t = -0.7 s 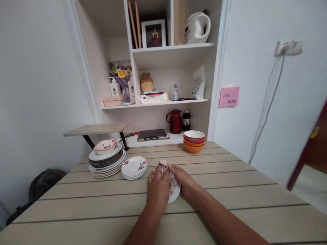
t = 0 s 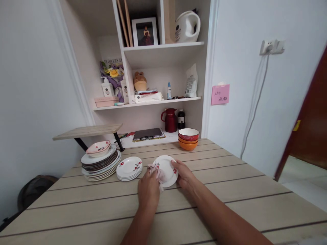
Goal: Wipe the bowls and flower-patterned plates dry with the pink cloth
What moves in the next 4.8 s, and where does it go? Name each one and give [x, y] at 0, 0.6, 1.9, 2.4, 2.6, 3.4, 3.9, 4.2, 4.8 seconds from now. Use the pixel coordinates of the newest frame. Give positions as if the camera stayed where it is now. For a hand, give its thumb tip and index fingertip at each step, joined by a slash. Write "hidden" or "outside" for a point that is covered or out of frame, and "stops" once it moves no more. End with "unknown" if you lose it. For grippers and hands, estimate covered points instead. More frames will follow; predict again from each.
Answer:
pink cloth: [158, 176] [169, 176] [163, 180] [165, 181] stops
small white flower-patterned plate: [165, 171] [164, 181] hidden [171, 161] [171, 161] [171, 160] [169, 160] [166, 154] [167, 150]
left hand: [156, 180]/[158, 171] [165, 183]/[171, 170] [160, 181]/[161, 179] [163, 182]/[163, 180] [163, 182]/[163, 181] [164, 182]/[164, 181] [163, 183]/[164, 181] [164, 184]/[164, 181] [163, 186]/[165, 179]
right hand: [169, 161]/[171, 161] [166, 160]/[163, 166] unknown

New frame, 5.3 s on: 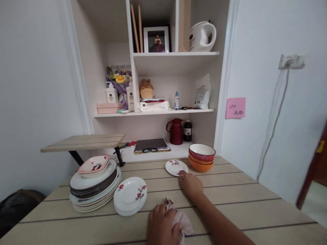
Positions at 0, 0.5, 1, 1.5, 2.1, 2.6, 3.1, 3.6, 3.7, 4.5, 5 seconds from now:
pink cloth: [180, 219] [181, 220] [184, 240] [184, 244] [181, 237] [179, 220] [151, 196] [165, 199] [174, 203] [172, 204] [175, 207]
small white flower-patterned plate: [130, 193] [130, 193] [130, 193] [137, 188] [145, 183] [158, 180] [180, 189] [170, 207] [171, 206] [176, 205] [170, 213]
left hand: [177, 227]/[178, 213] [181, 227]/[181, 215] [181, 226]/[178, 206] [177, 224]/[176, 204] [176, 227]/[178, 213] [177, 222]/[178, 215] [148, 197]/[148, 188] [163, 206]/[166, 193] [167, 211]/[173, 201] [162, 208]/[166, 198] [167, 209]/[171, 195]
right hand: [182, 177]/[181, 175] [180, 173]/[178, 171] [140, 187]/[146, 189] unknown

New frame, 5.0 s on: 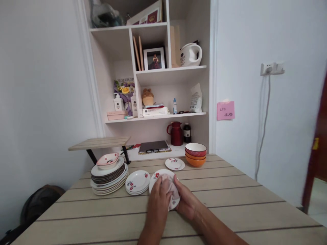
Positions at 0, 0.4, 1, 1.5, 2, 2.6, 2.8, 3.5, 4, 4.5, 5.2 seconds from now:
pink cloth: [171, 190] [171, 190] [167, 188] [167, 186] [158, 187] [163, 183] [164, 183] [163, 188] [154, 183] [163, 183] [159, 185]
small white flower-patterned plate: [165, 189] [166, 188] [170, 183] [168, 185] [166, 187] [163, 195] [163, 195] [172, 178] [162, 192] stops
left hand: [164, 192]/[168, 181] [164, 196]/[171, 185] [165, 192]/[169, 184] [162, 190]/[165, 181] [156, 189]/[159, 179] [157, 188]/[159, 176] [160, 188]/[164, 177] [162, 191]/[165, 181] [152, 187]/[154, 176] [159, 188]/[162, 176] [155, 188]/[155, 174]
right hand: [172, 175]/[160, 181] [174, 174]/[163, 181] [178, 172]/[166, 177] [175, 173]/[163, 177] [173, 174]/[161, 178] [169, 178]/[156, 184] [169, 178]/[157, 184] [181, 170]/[169, 172] [170, 176]/[157, 181] stops

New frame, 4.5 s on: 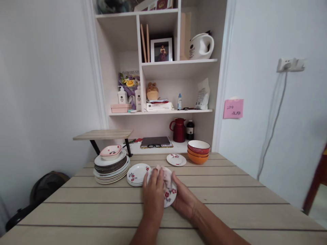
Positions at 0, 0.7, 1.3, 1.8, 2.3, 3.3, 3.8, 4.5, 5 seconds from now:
pink cloth: [165, 176] [160, 178] [160, 179] [170, 182] [174, 185] [172, 182] [143, 175] [158, 181] [158, 182]
small white flower-patterned plate: [162, 187] [162, 185] [163, 184] [165, 183] [170, 178] [171, 178] [168, 186] [174, 186] [172, 179]
left hand: [160, 181]/[164, 170] [156, 180]/[157, 167] [155, 181]/[157, 167] [163, 186]/[169, 172] [167, 189]/[170, 175] [170, 187]/[176, 176] [142, 173]/[140, 170] [166, 182]/[162, 178] [162, 176]/[161, 173]
right hand: [171, 171]/[159, 176] [171, 171]/[158, 174] [172, 170]/[159, 173] [173, 171]/[162, 174] [176, 169]/[168, 173] [179, 166]/[169, 170] [171, 177]/[167, 173] [174, 174]/[171, 173] [175, 170]/[172, 168]

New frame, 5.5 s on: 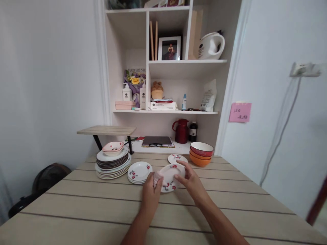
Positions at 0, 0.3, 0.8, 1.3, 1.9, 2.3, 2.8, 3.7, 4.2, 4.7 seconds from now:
pink cloth: [157, 180] [167, 182] [159, 179] [160, 179] [166, 181] [161, 179] [160, 180] [168, 184] [161, 184] [160, 180]
small white flower-patterned plate: [170, 178] [172, 181] [173, 177] [172, 176] [174, 180] [172, 176] [175, 171] [173, 182] [175, 174] [171, 175]
left hand: [161, 178]/[162, 175] [159, 188]/[166, 177] [165, 177]/[164, 176] [161, 179]/[163, 176] [159, 187]/[167, 177] [160, 182]/[162, 173] [164, 177]/[163, 176] [158, 187]/[165, 181] [166, 179]/[165, 178] [162, 177]/[162, 176]
right hand: [175, 176]/[176, 162] [174, 181]/[170, 181] [180, 169]/[177, 166] [176, 176]/[176, 166] [177, 179]/[173, 179] [175, 178]/[175, 177] [179, 172]/[179, 166] [177, 184]/[169, 180] [182, 170]/[179, 166] [176, 176]/[178, 160]

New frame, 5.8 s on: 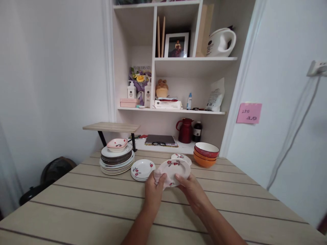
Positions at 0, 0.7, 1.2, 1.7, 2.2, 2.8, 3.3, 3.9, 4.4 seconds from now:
pink cloth: [159, 177] [160, 178] [163, 178] [169, 182] [160, 176] [167, 180] [163, 180] [164, 179] [170, 181]
small white flower-patterned plate: [173, 173] [175, 177] [175, 175] [175, 179] [175, 173] [177, 176] [176, 176] [173, 174] [175, 180]
left hand: [164, 175]/[164, 175] [165, 176]/[164, 175] [163, 178]/[165, 174] [160, 186]/[168, 178] [165, 174]/[163, 173] [161, 185]/[166, 178] [167, 177]/[165, 177] [165, 178]/[165, 176] [162, 185]/[167, 181]
right hand: [177, 174]/[176, 167] [179, 175]/[179, 176] [177, 174]/[179, 163] [180, 176]/[177, 178] [180, 173]/[178, 167] [180, 176]/[178, 169] [180, 174]/[179, 174] [176, 177]/[178, 163] [179, 182]/[173, 183]

